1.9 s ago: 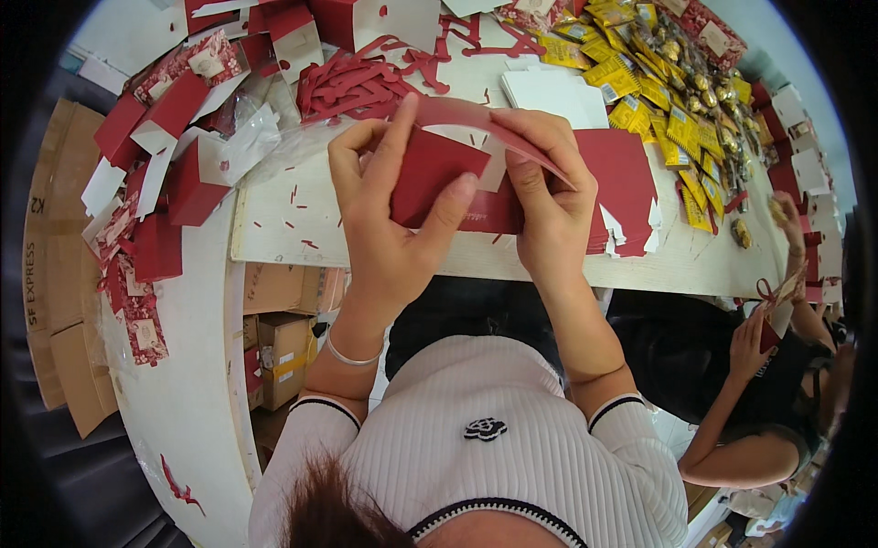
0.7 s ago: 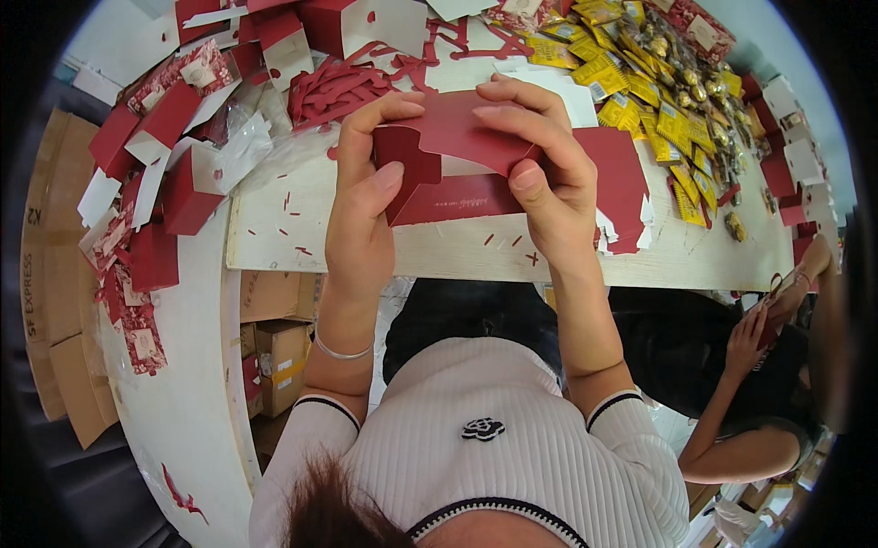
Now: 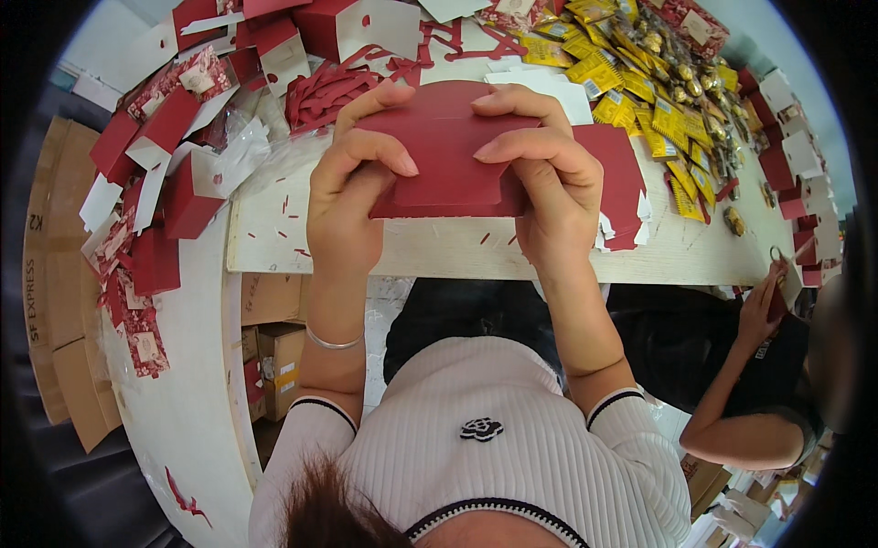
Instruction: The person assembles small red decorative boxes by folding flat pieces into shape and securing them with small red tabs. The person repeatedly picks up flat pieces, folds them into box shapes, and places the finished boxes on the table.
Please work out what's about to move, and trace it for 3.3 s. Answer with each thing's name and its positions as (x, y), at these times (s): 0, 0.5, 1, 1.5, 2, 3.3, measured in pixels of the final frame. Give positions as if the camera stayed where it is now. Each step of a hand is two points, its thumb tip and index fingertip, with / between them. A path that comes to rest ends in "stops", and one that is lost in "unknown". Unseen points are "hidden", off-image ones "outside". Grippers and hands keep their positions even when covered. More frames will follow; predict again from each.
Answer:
red cardboard gift box: (446, 153) (439, 147) (440, 119) hidden hidden hidden
red floral printed card: hidden hidden hidden (348, 184) (414, 223) (413, 198)
left hand: (395, 171)/(406, 150) (425, 148)/(400, 103) (451, 211)/(422, 199) (233, 190)/(284, 154) (402, 269)/(395, 210) (406, 230)/(416, 210)
right hand: (506, 152)/(480, 149) (470, 146)/(465, 106) (535, 89)/(490, 71) (446, 209)/(403, 191) (430, 246)/(414, 216) (421, 93)/(438, 81)

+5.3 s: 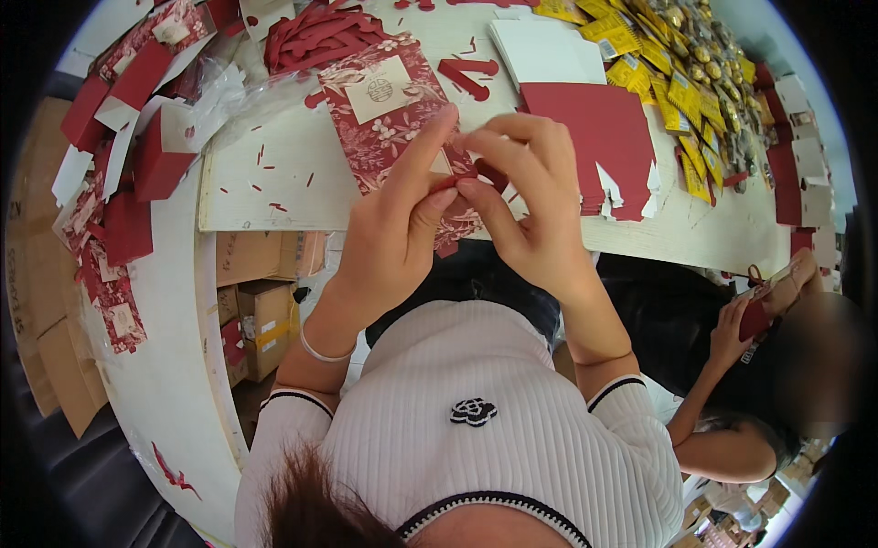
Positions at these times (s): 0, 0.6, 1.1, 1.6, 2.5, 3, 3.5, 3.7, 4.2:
red floral printed card: (401, 137) (402, 147) (406, 133) (411, 139) (406, 143) (415, 137) (409, 154) (385, 177) hidden
red paper handle strip: (473, 175) (413, 132) (416, 135) (415, 121) (426, 110) (418, 105) (413, 88) (399, 77) hidden
left hand: (450, 185)/(444, 119) (383, 175)/(388, 176) (358, 162)/(396, 143) (384, 145)/(401, 132) (365, 148)/(398, 141) (386, 144)/(414, 136) (370, 156)/(348, 142) (351, 148)/(331, 110) (382, 141)/(388, 122)
right hand: (470, 186)/(470, 157) (422, 131)/(403, 118) (432, 135)/(407, 124) (417, 123)/(405, 103) (414, 129)/(403, 114) (405, 122)/(393, 109) (396, 114)/(400, 100) (378, 65)/(393, 72) (620, 57)/(612, 57)

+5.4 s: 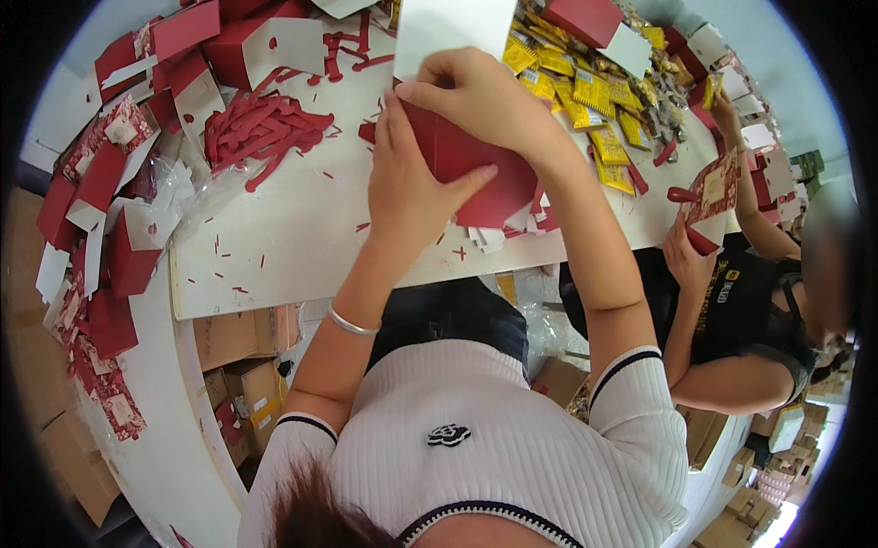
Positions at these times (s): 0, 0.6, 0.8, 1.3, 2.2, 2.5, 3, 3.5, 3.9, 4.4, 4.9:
red cardboard gift box: (466, 148) (371, 168) (399, 96) (371, 110) (415, 167) (523, 112) (495, 118) (498, 116) (490, 116) (497, 98) (518, 104)
bunch of red paper strips: (263, 126) (263, 126) (263, 126) (263, 126) (263, 126) (263, 126) (253, 89) (239, 69) (176, 70) (132, 527) outside
left hand: (484, 170)/(393, 94) (292, 131)/(331, 126) (276, 217)/(244, 74) (303, 147)/(268, 80) (368, 219)/(385, 232) (285, 101)/(276, 60) (233, 102)/(224, 82) (244, 56)/(212, 66) (174, 39)/(181, 60) (110, 525)/(106, 497) outside
right hand: (401, 83)/(428, 91) (442, 202)/(379, 133) (422, 174)/(441, 32) (400, 120)/(418, 25) (457, 157)/(440, 165) (592, 146)/(562, 133) (502, 179)/(503, 175) (499, 176)/(502, 174) (498, 175)/(499, 171) (511, 144)/(511, 131) (519, 146)/(524, 126)

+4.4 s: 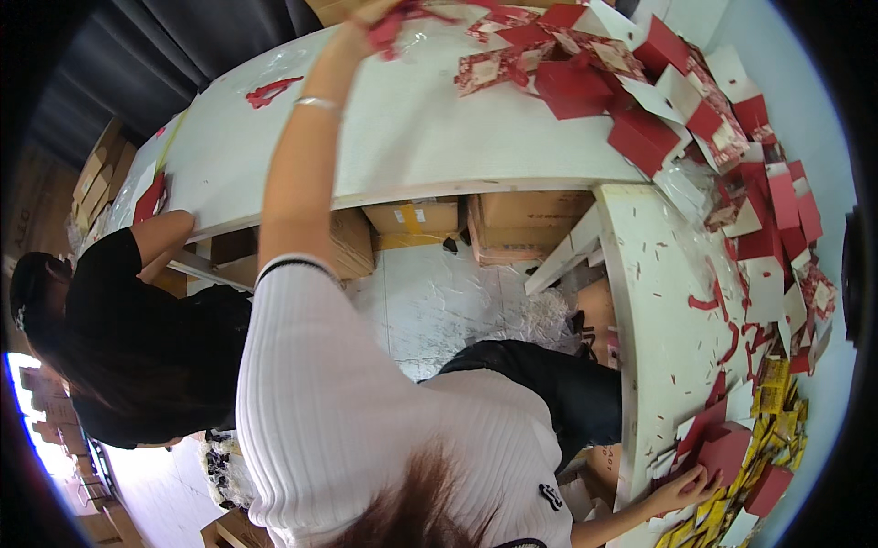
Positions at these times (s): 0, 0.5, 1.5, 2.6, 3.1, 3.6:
red cardboard gift box: (723, 452) (719, 465) (742, 420) (719, 398) (726, 400) (704, 388)
bunch of red paper strips: (392, 25) (270, 99) (625, 254) stops
left hand: outside/(415, 4) (250, 98)/(210, 102) (751, 385)/(766, 376) (719, 386)/(744, 373) (738, 373)/(753, 371) (711, 372)/(727, 371)
right hand: (702, 469)/(706, 467) (699, 475)/(710, 475) (747, 451)/(759, 425) (718, 406)/(739, 394) (725, 415)/(742, 393) (709, 403)/(722, 386)

